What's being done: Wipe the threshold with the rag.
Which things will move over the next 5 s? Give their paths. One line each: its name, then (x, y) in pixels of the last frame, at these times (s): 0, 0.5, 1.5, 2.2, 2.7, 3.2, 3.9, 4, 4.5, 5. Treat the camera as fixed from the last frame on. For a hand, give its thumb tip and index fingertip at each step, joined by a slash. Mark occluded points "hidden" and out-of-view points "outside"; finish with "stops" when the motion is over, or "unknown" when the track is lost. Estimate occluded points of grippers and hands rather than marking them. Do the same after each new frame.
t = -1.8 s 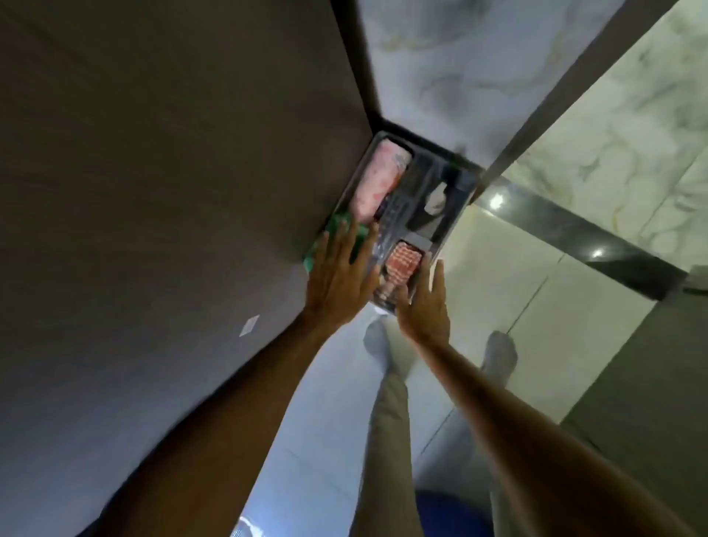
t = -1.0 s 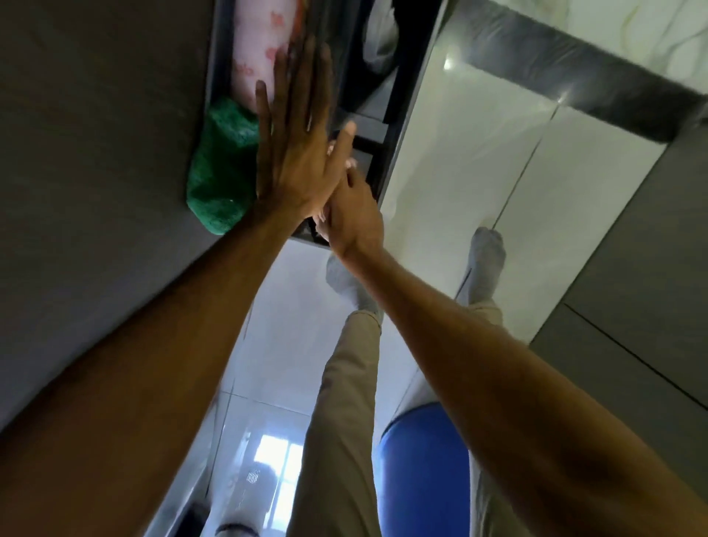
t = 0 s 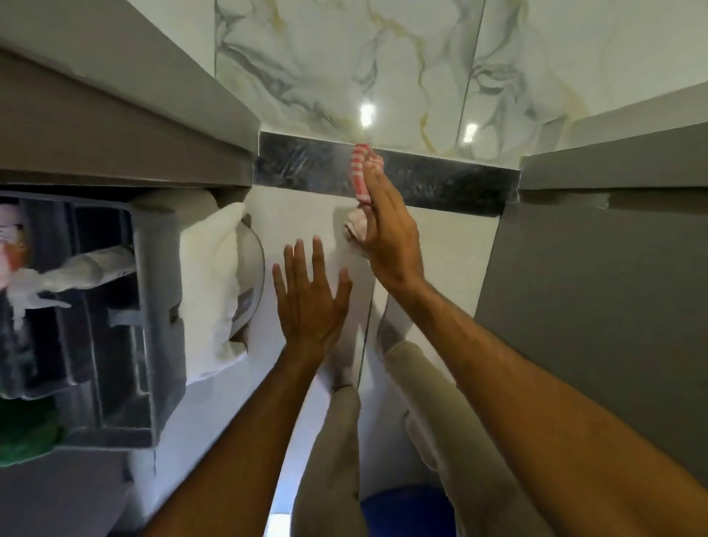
red and white checkered rag: (362, 186) (344, 220) (340, 154) (268, 171) (278, 159) (316, 145) (404, 199) (441, 191) (481, 188) (488, 193)
left hand: (345, 258)/(316, 243) (323, 251)/(307, 228) (313, 247)/(295, 223) (304, 245)/(276, 228) (305, 242)/(277, 226) (307, 242)/(283, 223) (353, 237)/(344, 210) (369, 238)/(363, 209) (393, 235)/(394, 205) (397, 233)/(398, 204)
right hand: (347, 210)/(371, 171) (346, 244)/(342, 221) (325, 169)/(336, 142) (269, 195)/(257, 167) (279, 181)/(273, 151) (307, 168)/(312, 135) (389, 223)/(406, 191) (422, 204)/(451, 184) (467, 193)/(491, 177) (473, 195)/(496, 184)

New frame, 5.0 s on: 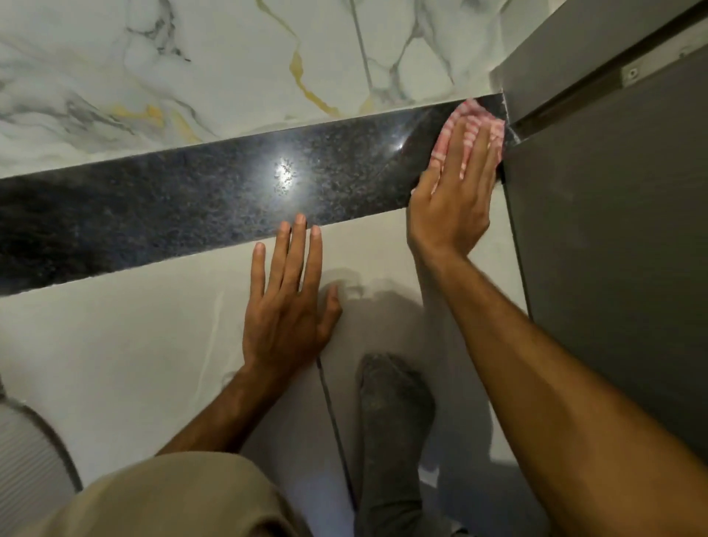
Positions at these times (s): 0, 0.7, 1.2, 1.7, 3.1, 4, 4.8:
red and white checkered rag: (468, 137) (415, 86) (397, 120) (352, 139) (97, 192) (71, 225) outside
left hand: (330, 281)/(306, 226) (330, 282)/(310, 226) (319, 281)/(289, 227) (268, 315)/(236, 264) (137, 355)/(78, 325) (136, 354)/(60, 335) (124, 357)/(58, 335)
right hand: (439, 155)/(473, 119) (390, 113)/(420, 70) (371, 146)/(398, 99) (328, 164)/(357, 123) (97, 243)/(82, 177) (89, 272)/(55, 212) (8, 276)/outside

